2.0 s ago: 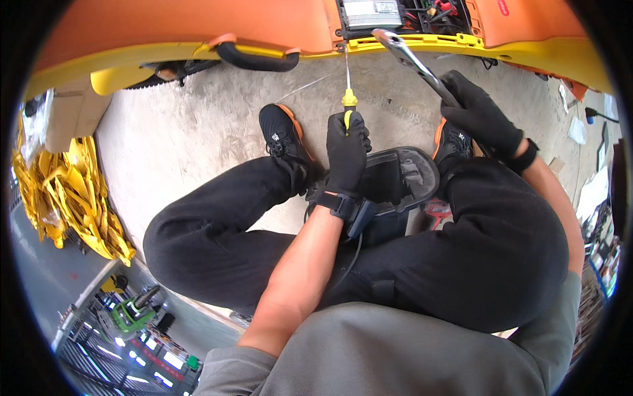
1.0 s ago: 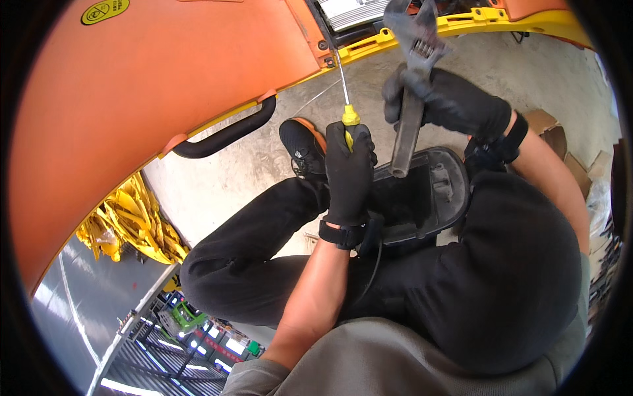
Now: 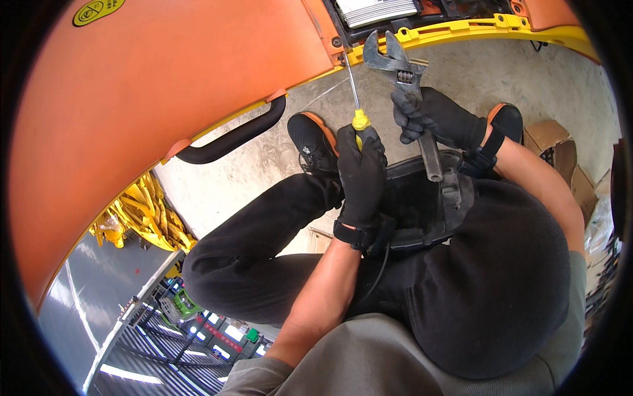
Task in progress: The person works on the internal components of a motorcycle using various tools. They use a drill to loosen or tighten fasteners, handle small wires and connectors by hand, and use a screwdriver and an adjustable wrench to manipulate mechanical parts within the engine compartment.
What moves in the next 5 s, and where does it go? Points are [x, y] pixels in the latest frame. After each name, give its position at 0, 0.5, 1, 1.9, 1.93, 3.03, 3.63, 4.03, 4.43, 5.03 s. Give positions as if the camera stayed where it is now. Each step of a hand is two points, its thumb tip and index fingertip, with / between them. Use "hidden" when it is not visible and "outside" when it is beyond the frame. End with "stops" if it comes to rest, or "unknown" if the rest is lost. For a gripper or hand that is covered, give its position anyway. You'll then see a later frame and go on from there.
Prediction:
steel adjustable wrench: [412, 101] [411, 99] [412, 95] [402, 85] [402, 86] [410, 93] [404, 94] [405, 96] [404, 97] [415, 98]

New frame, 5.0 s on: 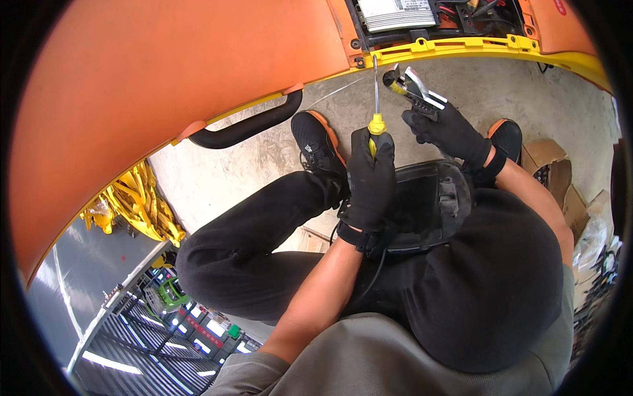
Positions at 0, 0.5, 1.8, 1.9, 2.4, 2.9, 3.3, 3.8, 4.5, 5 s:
yellow-handled screwdriver: [377, 119] [369, 126] [369, 115] [372, 116] [380, 124] [392, 116] [399, 117] [392, 116] [389, 116] [398, 133]
steel adjustable wrench: [425, 107] [424, 112] [455, 117] [454, 117] [445, 133] [457, 190] [447, 194] [443, 193] [438, 194] [552, 137]
left hand: [387, 140]/[382, 141] [379, 144]/[372, 144] [370, 152]/[370, 135] [375, 155]/[373, 134] [382, 150]/[390, 141] [391, 146]/[403, 136] [396, 149]/[406, 135] [393, 147]/[399, 133] [390, 148]/[397, 134] [398, 161]/[396, 151]
right hand: [406, 116]/[410, 117] [405, 119]/[411, 124] [455, 126]/[455, 113] [451, 128]/[451, 113] [441, 148]/[441, 122] [462, 203]/[457, 180] [449, 212]/[442, 190] [444, 206]/[442, 190] [435, 208]/[435, 187] [549, 163]/[551, 156]

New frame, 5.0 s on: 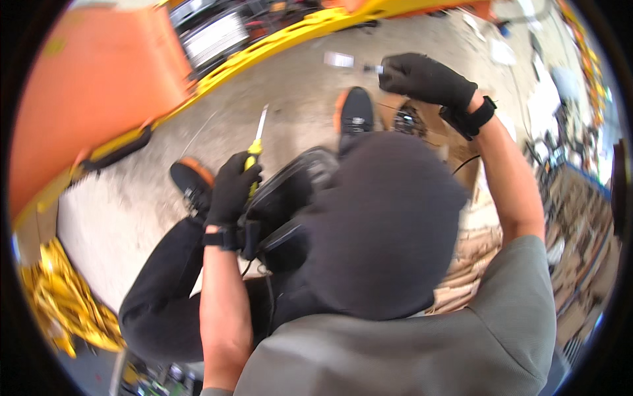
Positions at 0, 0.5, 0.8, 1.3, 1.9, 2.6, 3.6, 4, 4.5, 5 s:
yellow-handled screwdriver: [256, 148] [281, 133] stops
steel adjustable wrench: [381, 69] [418, 177] [397, 179] [409, 189] [356, 53] [314, 139] [290, 136] [285, 136] [288, 141] [290, 140]
long thin metal screwdriver bit: hidden [396, 176] [387, 161] [364, 126] [316, 64] [249, 108] [227, 122] [231, 122] stops
left hand: [259, 168]/[257, 162] [264, 154]/[258, 145] [267, 151]/[261, 143] [280, 138]/[282, 135] [322, 97]/[328, 91] [253, 124]/[260, 120] [230, 138]/[237, 137] [232, 134]/[240, 136] stops
right hand: [388, 90]/[391, 86] [413, 180]/[413, 180] [391, 177]/[392, 166] [404, 188]/[402, 183] [327, 81]/[315, 68] [315, 146]/[302, 137] [285, 149]/[281, 144] [276, 149]/[272, 144] [282, 152]/[274, 146] [283, 152]/[273, 145]

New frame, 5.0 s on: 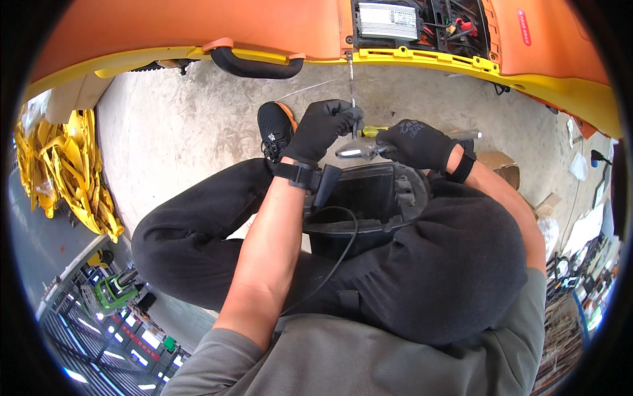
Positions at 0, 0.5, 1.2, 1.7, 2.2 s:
steel adjustable wrench: [398, 147] [397, 146] [396, 148] [440, 142] [447, 86]
long thin metal screwdriver bit: [353, 96] [353, 96] [351, 96] [369, 105] [393, 77]
left hand: [355, 113]/[359, 117] [356, 112]/[360, 115] [357, 112]/[360, 117] [379, 112]/[381, 111] [400, 79]/[403, 80]
right hand: [387, 154]/[380, 141] [386, 152]/[380, 140] [387, 154]/[383, 142] [437, 152]/[435, 143] [433, 98]/[429, 92]

